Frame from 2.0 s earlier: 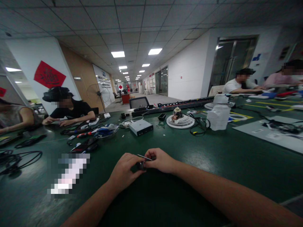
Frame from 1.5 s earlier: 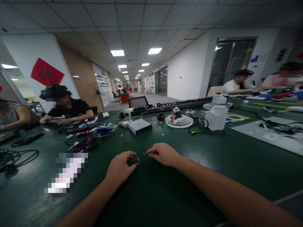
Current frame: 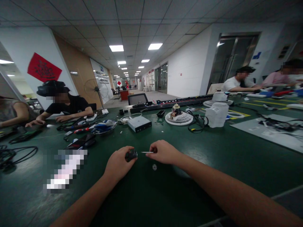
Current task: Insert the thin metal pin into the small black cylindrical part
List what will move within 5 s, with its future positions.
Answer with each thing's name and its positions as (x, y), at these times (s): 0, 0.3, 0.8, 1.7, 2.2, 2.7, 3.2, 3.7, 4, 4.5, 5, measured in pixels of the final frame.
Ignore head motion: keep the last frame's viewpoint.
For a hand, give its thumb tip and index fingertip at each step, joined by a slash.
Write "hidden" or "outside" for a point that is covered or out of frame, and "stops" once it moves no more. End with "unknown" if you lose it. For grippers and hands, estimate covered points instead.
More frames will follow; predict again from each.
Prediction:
small black cylindrical part: (131, 154) (132, 156) (138, 160) (136, 160) (136, 162) (136, 164) (135, 160) stops
small round metal cap: (154, 167) (150, 164) (144, 159) (142, 159) (142, 160) hidden hidden hidden hidden (145, 163) (145, 163)
left hand: (135, 158)/(134, 150) (135, 160)/(135, 150) (141, 166)/(140, 157) (139, 166)/(139, 158) (141, 167)/(140, 159) (141, 171)/(141, 161) (139, 164)/(138, 158) (138, 163)/(137, 157) (138, 164)/(139, 158) (138, 164)/(139, 157) (140, 166)/(139, 159)
right hand: (147, 155)/(151, 156) (151, 166)/(149, 161) (144, 157)/(144, 155) (144, 161)/(143, 159) (143, 160)/(144, 158) (143, 164)/(144, 160) (145, 156)/(143, 153) (148, 157)/(146, 157) stops

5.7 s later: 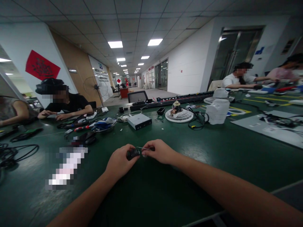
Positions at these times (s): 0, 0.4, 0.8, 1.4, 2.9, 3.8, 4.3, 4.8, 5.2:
small black cylindrical part: (133, 153) (135, 156) (136, 158) (137, 160) (134, 157) (135, 158) (135, 158) (136, 160) (135, 156)
thin metal pin tool with dark handle: (147, 149) (146, 147) (146, 148) (146, 153) stops
left hand: (138, 157)/(136, 152) (140, 160)/(139, 153) (142, 163)/(141, 154) (142, 166)/(143, 156) (138, 160)/(138, 154) (138, 161)/(139, 155) (139, 161)/(138, 156) (140, 164)/(138, 158) (139, 160)/(138, 154)
right hand: (143, 154)/(142, 155) (143, 154)/(140, 153) (144, 155)/(143, 153) (143, 159)/(144, 157) (149, 157)/(143, 157) stops

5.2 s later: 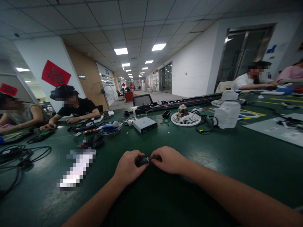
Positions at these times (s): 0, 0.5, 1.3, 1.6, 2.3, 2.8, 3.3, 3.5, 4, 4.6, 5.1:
small black cylindrical part: (142, 161) (142, 161) (143, 165) (144, 167) (143, 167) (144, 169) (142, 167) (142, 163) stops
thin metal pin tool with dark handle: (154, 158) (156, 152) (155, 157) (155, 159) (152, 162) (153, 163) (153, 160) (153, 157) (154, 157) (155, 158) (156, 161)
small round metal cap: hidden (148, 159) (148, 164) (149, 166) hidden hidden hidden hidden hidden hidden hidden
left hand: (145, 165)/(144, 159) (145, 165)/(145, 159) (148, 168)/(148, 163) (150, 171)/(150, 164) (150, 172)/(149, 165) (150, 173)/(149, 167) (148, 171)/(149, 164) (145, 168)/(146, 161) stops
right hand: (154, 161)/(151, 162) (148, 157)/(151, 160) (150, 164)/(149, 159) (150, 167)/(148, 162) (152, 165)/(149, 163) (151, 170)/(150, 165) (148, 166)/(149, 163) (151, 161)/(150, 155) (154, 159)/(151, 159) (154, 161)/(152, 161) (155, 163)/(153, 164)

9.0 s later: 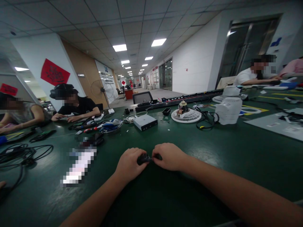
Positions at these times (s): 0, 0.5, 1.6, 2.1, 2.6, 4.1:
thin metal pin tool with dark handle: (155, 157) (158, 156) (156, 146) (155, 148) (155, 150) (154, 158)
left hand: (146, 163)/(147, 157) (145, 162)/(146, 154) (147, 164)/(149, 157) (148, 166)/(150, 159) (148, 166)/(150, 159) (150, 168)/(151, 160)
right hand: (154, 160)/(154, 160) (158, 157)/(160, 158) (152, 155)/(151, 153) (152, 156)/(154, 157) (152, 157)/(152, 158) (152, 162)/(152, 160)

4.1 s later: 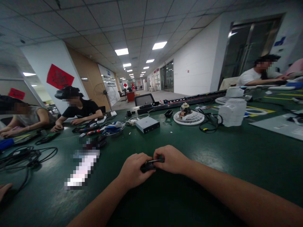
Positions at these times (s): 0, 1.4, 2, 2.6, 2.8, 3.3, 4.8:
thin metal pin tool with dark handle: (156, 161) (159, 159) (160, 157) (160, 159) (160, 160) (159, 159) (161, 153)

